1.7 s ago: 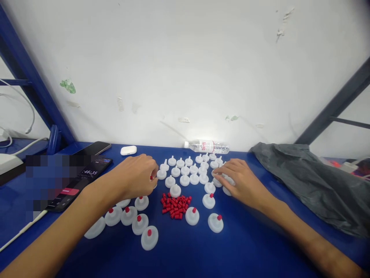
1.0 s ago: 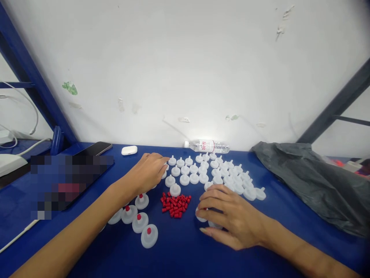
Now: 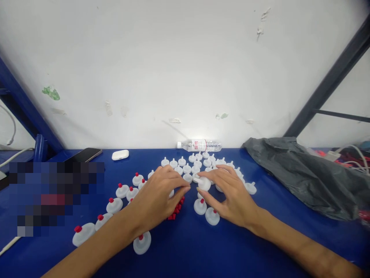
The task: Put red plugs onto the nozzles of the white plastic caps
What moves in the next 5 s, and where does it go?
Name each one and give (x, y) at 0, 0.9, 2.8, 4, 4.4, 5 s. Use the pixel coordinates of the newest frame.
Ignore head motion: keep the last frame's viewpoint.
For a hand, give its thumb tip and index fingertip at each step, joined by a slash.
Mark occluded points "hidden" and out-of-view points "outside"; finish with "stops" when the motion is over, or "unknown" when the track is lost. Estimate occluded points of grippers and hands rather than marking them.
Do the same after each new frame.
white plastic nozzle cap: (203, 183) (203, 188) (217, 198) stops
white plastic nozzle cap: hidden hidden (169, 190) (203, 188) stops
small red plug: hidden (191, 183) (220, 192) stops
left hand: (189, 188)/(191, 190) (190, 179)/(192, 183) (166, 229)/(175, 230) unknown
right hand: (201, 189)/(198, 177) (201, 193)/(199, 183) (213, 201)/(214, 196) (202, 197)/(196, 183) (202, 200)/(197, 181) (201, 200)/(200, 168)

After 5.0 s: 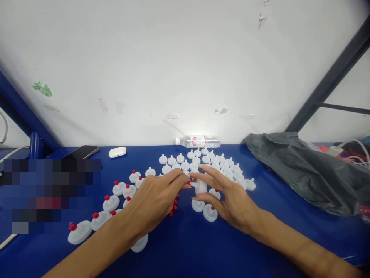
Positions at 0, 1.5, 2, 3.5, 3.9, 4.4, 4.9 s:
white plastic nozzle cap: (200, 187) (204, 178) (203, 181) stops
white plastic nozzle cap: hidden (167, 189) (177, 179) (198, 185) (199, 187) (191, 197) (192, 196)
small red plug: (190, 182) (203, 174) hidden hidden hidden hidden hidden
left hand: (182, 182)/(187, 186) (166, 179)/(160, 186) (173, 173)/(169, 180) (185, 183)/(190, 182) (186, 183)/(184, 194) (183, 185)/(181, 202) (179, 196)/(184, 209)
right hand: (197, 197)/(196, 165) (204, 177)/(203, 175) (203, 180)/(198, 170) (196, 191)/(194, 179) (198, 192)/(196, 179) (190, 205)/(184, 194) (193, 202)/(182, 188)

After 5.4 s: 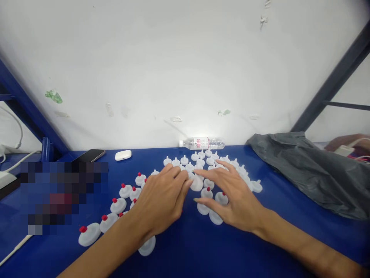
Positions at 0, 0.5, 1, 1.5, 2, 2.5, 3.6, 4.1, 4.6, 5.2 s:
white plastic nozzle cap: (196, 183) (191, 194) stops
white plastic nozzle cap: hidden hidden (175, 177) (205, 176) (205, 181) (205, 185) (173, 170) (165, 184) stops
white plastic nozzle cap: (155, 176) (155, 176) (155, 176) (155, 176) (155, 176) (155, 176) (155, 176) (157, 176) (177, 168) (207, 186)
small red plug: hidden hidden hidden hidden (187, 184) (192, 183) (166, 168) (164, 178) stops
left hand: (188, 180)/(185, 191) (174, 175)/(177, 175) (173, 172)/(174, 177) (186, 190)/(185, 191) (187, 186)/(187, 190) (198, 181)/(195, 184) (166, 170)/(164, 173) (157, 167)/(157, 166) (171, 169)/(172, 169) (186, 200)/(185, 200)
right hand: (199, 194)/(197, 175) (211, 184)/(203, 182) (194, 187)/(188, 176) (202, 181)/(202, 170) (201, 188)/(199, 175) (200, 191)/(199, 177) (210, 182)/(203, 171) (208, 187)/(199, 183) (202, 191)/(199, 178) (200, 190)/(199, 177)

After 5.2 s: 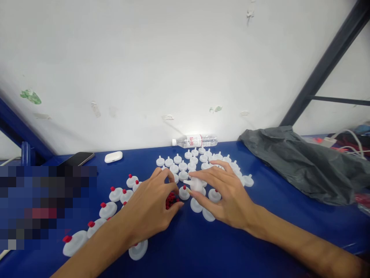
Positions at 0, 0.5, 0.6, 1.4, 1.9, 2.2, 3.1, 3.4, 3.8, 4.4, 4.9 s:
white plastic nozzle cap: (197, 185) (198, 182) (198, 182) (196, 185) (188, 181) (152, 161) (144, 174) stops
white plastic nozzle cap: hidden hidden hidden hidden hidden (194, 175) (196, 177) (196, 178) (194, 181) (194, 186) (196, 185)
small red plug: hidden (178, 183) (180, 180) (183, 183) (180, 174) (147, 158) (143, 169) stops
left hand: (179, 200)/(178, 200) (180, 184)/(182, 185) (181, 179)/(184, 180) (179, 182)/(187, 186) (175, 175)/(178, 178) (149, 159)/(151, 162) (170, 189)/(173, 196) (168, 187)/(171, 192) (176, 176)/(184, 175) (182, 182)/(187, 185) (179, 182)/(184, 185)
right hand: (192, 188)/(189, 176) (194, 187)/(189, 174) (193, 188)/(189, 173) (192, 193)/(187, 173) (184, 197)/(182, 170) (197, 179)/(188, 172) (196, 180)/(190, 175) (194, 182)/(189, 178) (192, 188)/(188, 173) (192, 191)/(186, 176) (193, 195)/(185, 175)

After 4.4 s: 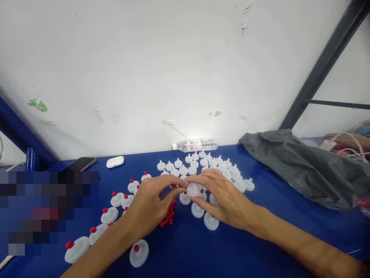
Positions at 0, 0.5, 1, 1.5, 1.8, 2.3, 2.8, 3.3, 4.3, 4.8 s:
white plastic nozzle cap: (194, 190) (196, 190) (194, 190) (193, 176) (192, 170) (193, 180) stops
small red plug: (185, 188) (183, 187) (183, 189) (191, 173) (196, 164) hidden hidden hidden hidden hidden
left hand: (182, 186)/(187, 189) (180, 187)/(184, 189) (161, 199)/(183, 195) (167, 190)/(181, 194) (165, 184)/(169, 190) (170, 191)/(169, 198) (174, 198)/(170, 203) (175, 200)/(172, 207) (170, 195)/(170, 202) (164, 192)/(167, 195)
right hand: (192, 196)/(186, 180) (193, 199)/(185, 180) (197, 197)/(184, 176) (200, 194)/(183, 187) (201, 179)/(191, 172) (197, 183)/(189, 177) (189, 173)/(187, 175) (190, 178)/(188, 169) (192, 179)/(185, 170) (191, 182)/(184, 170)

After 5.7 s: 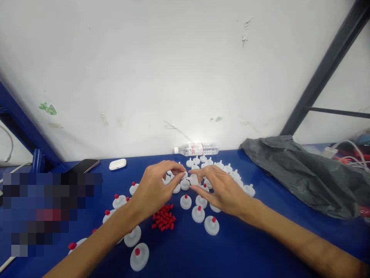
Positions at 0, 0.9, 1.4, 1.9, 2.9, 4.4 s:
white plastic nozzle cap: (194, 179) (190, 182) (190, 171) (193, 170) hidden hidden
small red plug: (184, 175) (185, 179) (188, 166) (194, 164) hidden hidden
left hand: (183, 173)/(185, 174) (178, 181)/(177, 195) (176, 176)/(180, 176) (172, 186)/(172, 192) (171, 194)/(171, 197) (182, 179)/(174, 195)
right hand: (192, 188)/(191, 178) (193, 186)/(189, 192) (194, 176)/(187, 175) (196, 174)/(187, 171) (191, 190)/(180, 186) (196, 189)/(184, 194)

